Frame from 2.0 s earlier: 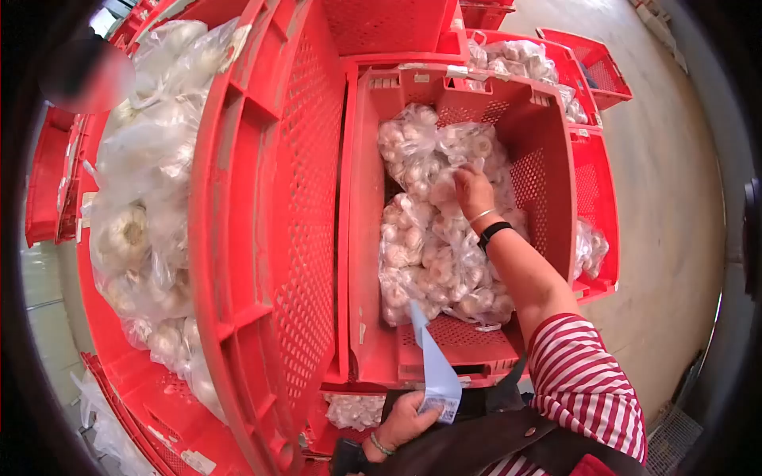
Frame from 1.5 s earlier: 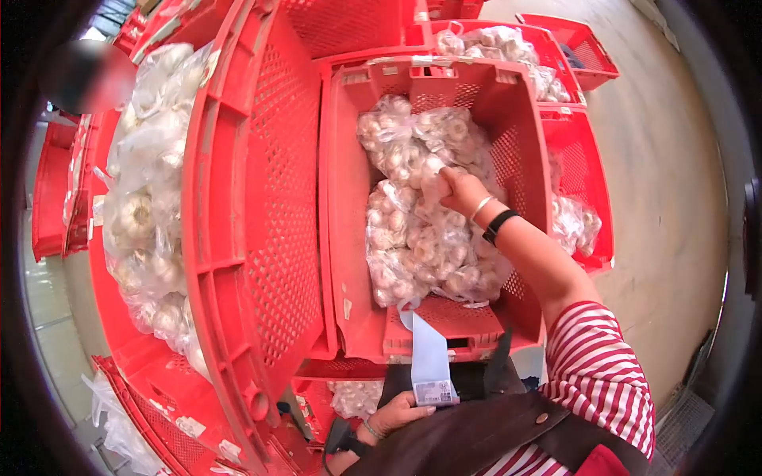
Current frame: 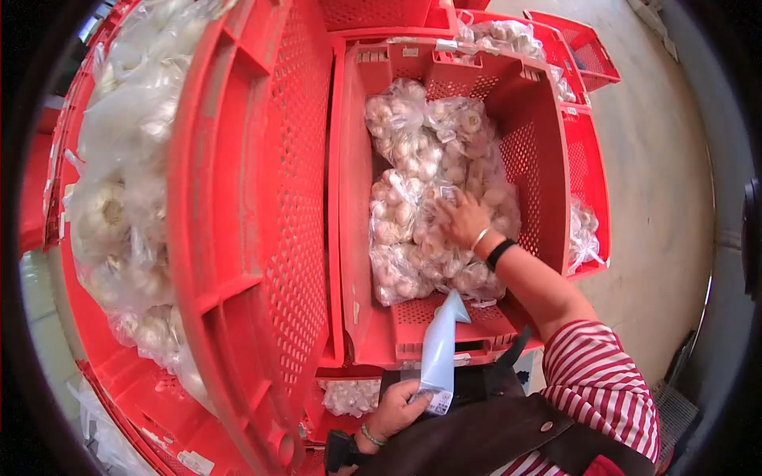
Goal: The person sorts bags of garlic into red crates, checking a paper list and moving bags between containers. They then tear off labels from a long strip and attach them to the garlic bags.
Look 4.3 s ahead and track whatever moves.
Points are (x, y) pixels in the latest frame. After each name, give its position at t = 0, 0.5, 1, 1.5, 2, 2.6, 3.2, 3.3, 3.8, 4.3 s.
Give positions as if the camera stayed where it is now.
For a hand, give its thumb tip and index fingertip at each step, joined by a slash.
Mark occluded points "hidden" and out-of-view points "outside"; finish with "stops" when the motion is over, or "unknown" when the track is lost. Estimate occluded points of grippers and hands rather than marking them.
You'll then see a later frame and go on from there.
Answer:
strip of printed labels: (438, 363) (480, 367) (513, 344) (430, 356) (445, 375) (491, 371) (468, 361) (456, 366) (406, 381) (435, 388)
bag of garlic: (443, 232) (522, 250) (626, 249) hidden hidden hidden hidden hidden hidden hidden
bag of garlic: (498, 208) (498, 208) (498, 208) (498, 208) (494, 225) (607, 241) (595, 216) (595, 216) hidden hidden
white sticker label: hidden hidden hidden hidden hidden hidden (463, 348) (480, 296) (473, 256) (479, 303)
left hand: (429, 395)/(437, 387) (476, 410)/(480, 400) (516, 348)/(520, 336) (423, 376)/(432, 364) (438, 414)/(443, 405) (497, 406)/(499, 393) (469, 370)/(472, 358) (455, 376)/(460, 363) (404, 386)/(411, 376) (437, 364)/(438, 346)
right hand: (441, 221)/(442, 198) (567, 237)/(565, 231) (536, 338)/(536, 326) (500, 186)/(502, 180) (482, 215)/(483, 202) (643, 252)/(653, 228) (487, 359)/(483, 350) (487, 295)/(483, 298) (485, 251)/(486, 249) (506, 310)/(505, 305)

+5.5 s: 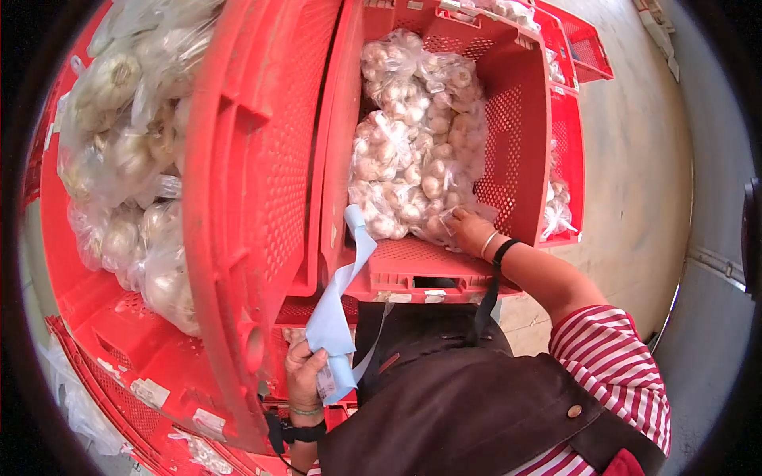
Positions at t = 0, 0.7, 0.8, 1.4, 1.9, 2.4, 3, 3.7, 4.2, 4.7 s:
strip of printed labels: (333, 351) (395, 368) (423, 364) (583, 336) (531, 365) (540, 328) (544, 289) (475, 308) (400, 295) (392, 277)
blue backing paper piece: hidden hidden hidden hidden (520, 304) (526, 330) hidden hidden hidden hidden
bag of garlic: (450, 223) (434, 217) (446, 211) (530, 212) (530, 212) (530, 212) hidden hidden hidden hidden
white sticker label: hidden hidden hidden hidden hidden hidden (553, 266) (471, 293) (396, 278) (409, 213)
left hand: (323, 350)/(330, 341) (388, 365)/(393, 353) (418, 360)/(422, 347) (567, 318)/(564, 311) (537, 359)/(539, 337) (547, 323)/(553, 298) (549, 291)/(548, 275) (464, 307)/(470, 291) (396, 300)/(404, 280) (386, 290)/(397, 269)
right hand: (455, 237)/(451, 226) (481, 239)/(486, 222) (524, 244)/(533, 223) (602, 331)/(621, 277) (528, 338)/(528, 333) (525, 360)/(522, 358) (555, 287)/(562, 247) (489, 290)/(485, 277) (403, 281)/(396, 268) (416, 204)/(412, 212)

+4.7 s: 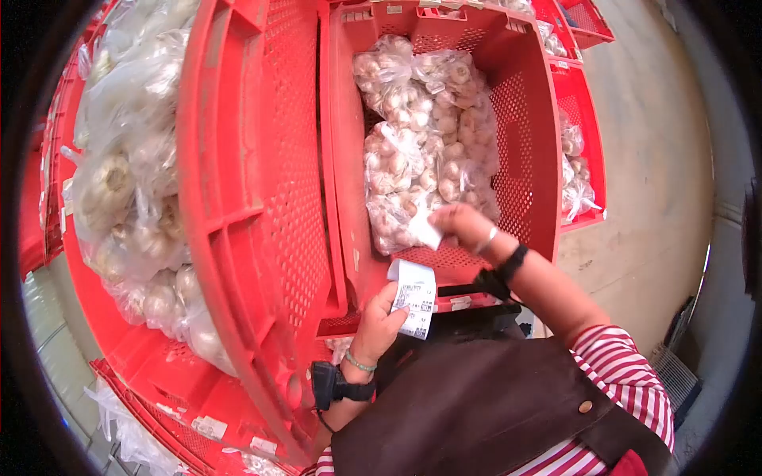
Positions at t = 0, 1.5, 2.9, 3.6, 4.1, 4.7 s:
strip of printed labels: (413, 297) (520, 293) (410, 319) (477, 328) (522, 265) (396, 300)
bag of garlic: (456, 178) (621, 155) hidden hidden hidden hidden
bag of garlic: (423, 208) (423, 208) (431, 203) (538, 196) (621, 202) hidden
left hand: (409, 310)/(418, 289) (521, 310)/(522, 300) (409, 330)/(414, 315) (482, 354)/(487, 341) (516, 293)/(520, 278) (395, 303)/(395, 290)
right hand: (430, 219)/(428, 226) (638, 173)/(657, 155) (419, 219)/(411, 200) (578, 201)/(577, 171) (536, 289)/(539, 260) (394, 271)/(393, 265)

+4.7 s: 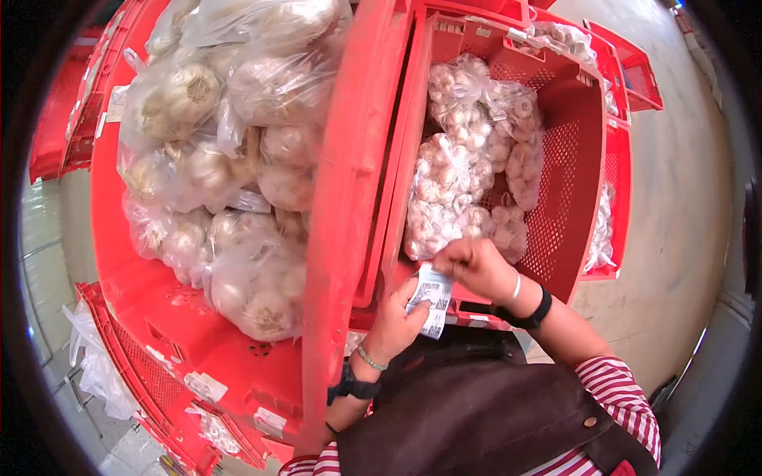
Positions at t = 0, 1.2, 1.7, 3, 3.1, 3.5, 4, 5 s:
strip of printed labels: (431, 300) (477, 361) (539, 304) (403, 325) (411, 329) (451, 350) (550, 292) (447, 282)
bag of garlic: (441, 169) (476, 204) (620, 258) hidden hidden hidden hidden hidden
bag of garlic: (429, 228) (429, 228) (429, 228) (431, 213) (434, 212) (512, 239) (633, 257) hidden
left hand: (430, 303)/(432, 291) (486, 389)/(494, 372) (542, 324)/(542, 315) (401, 342)/(403, 331) (409, 352)/(411, 341) (461, 374)/(467, 361) (548, 315)/(547, 311) (439, 310)/(440, 300)
right hand: (438, 272)/(437, 266) (503, 217)/(496, 201) (637, 271)/(645, 256) (416, 238)/(418, 228) (418, 240)/(419, 230) (546, 258)/(551, 229) (629, 262)/(648, 234) (452, 57)/(453, 56)

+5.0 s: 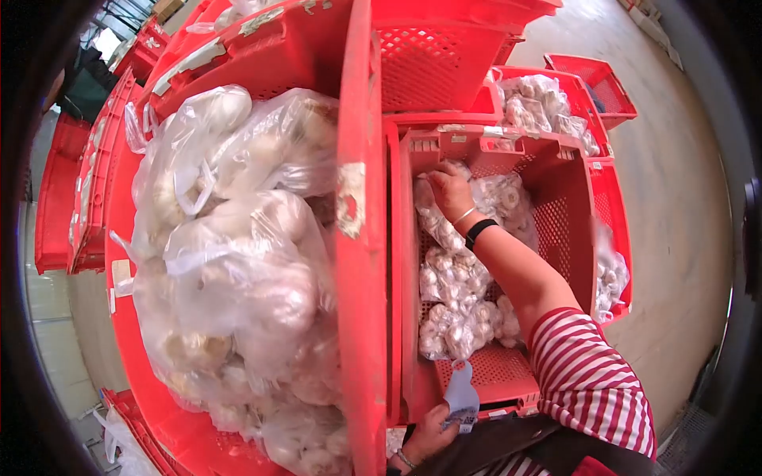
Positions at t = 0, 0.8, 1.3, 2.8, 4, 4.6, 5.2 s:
strip of printed labels: (461, 399) (494, 415) (518, 416) (559, 436) (477, 382) (513, 415) (550, 407)
bag of garlic: (438, 190) (482, 219) (649, 321) (677, 361) hidden hidden hidden
bag of garlic: (500, 196) (500, 196) (500, 196) (500, 196) (496, 193) (603, 296) (666, 352)
left hand: (457, 423)/(457, 414) (501, 440)/(504, 421) (525, 428)/(528, 421) (548, 429)/(551, 417) (471, 409)/(477, 401) (509, 439)/(510, 428) (543, 420)/(544, 411)
right hand: (432, 180)/(432, 177) (492, 229)/(490, 214) (661, 309)/(664, 295) (574, 431)/(584, 424) (505, 203)/(512, 179) (628, 280)/(622, 263) (559, 420)/(563, 413)

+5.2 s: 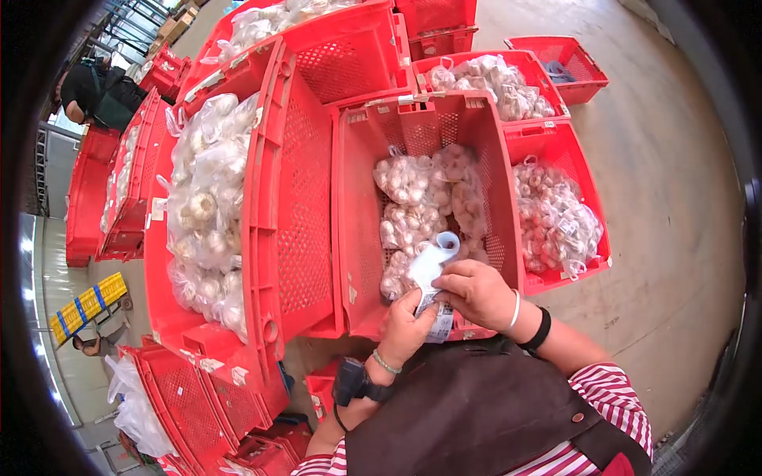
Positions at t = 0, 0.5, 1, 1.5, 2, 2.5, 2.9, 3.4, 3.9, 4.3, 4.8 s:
strip of printed labels: (433, 283) (386, 311) (390, 307) (412, 317) (439, 324) (441, 279) (396, 301) (385, 308) (413, 319) (442, 318) (441, 259)
bag of garlic: (402, 178) (402, 178) (402, 178) (398, 176) (472, 192) (548, 184) hidden hidden hidden hidden hidden
bag of garlic: (411, 226) (411, 226) (411, 226) (411, 226) (411, 226) (411, 226) (411, 226) (411, 226) (404, 223) (445, 211) (540, 185)
white sticker label: hidden hidden hidden hidden hidden (442, 264) (400, 262) (408, 237) (412, 220) (491, 195) hidden
left hand: (436, 304)/(438, 296) (383, 324)/(389, 317) (386, 324)/(391, 317) (405, 342)/(410, 336) (442, 355)/(447, 350) (448, 293)/(451, 283) (396, 303)/(399, 296) (381, 325)/(385, 317) (411, 347)/(416, 342) (445, 346)/(450, 339) (445, 277)/(448, 269)
right hand: (444, 297)/(440, 284) (421, 180)/(424, 179) (410, 194)/(409, 189) (410, 203)/(407, 193) (510, 169)/(502, 171) (461, 278)/(460, 247) (402, 254)/(403, 258) (408, 232)/(403, 219) (414, 228)/(425, 217) (480, 198)/(487, 188) (463, 265)/(456, 229)

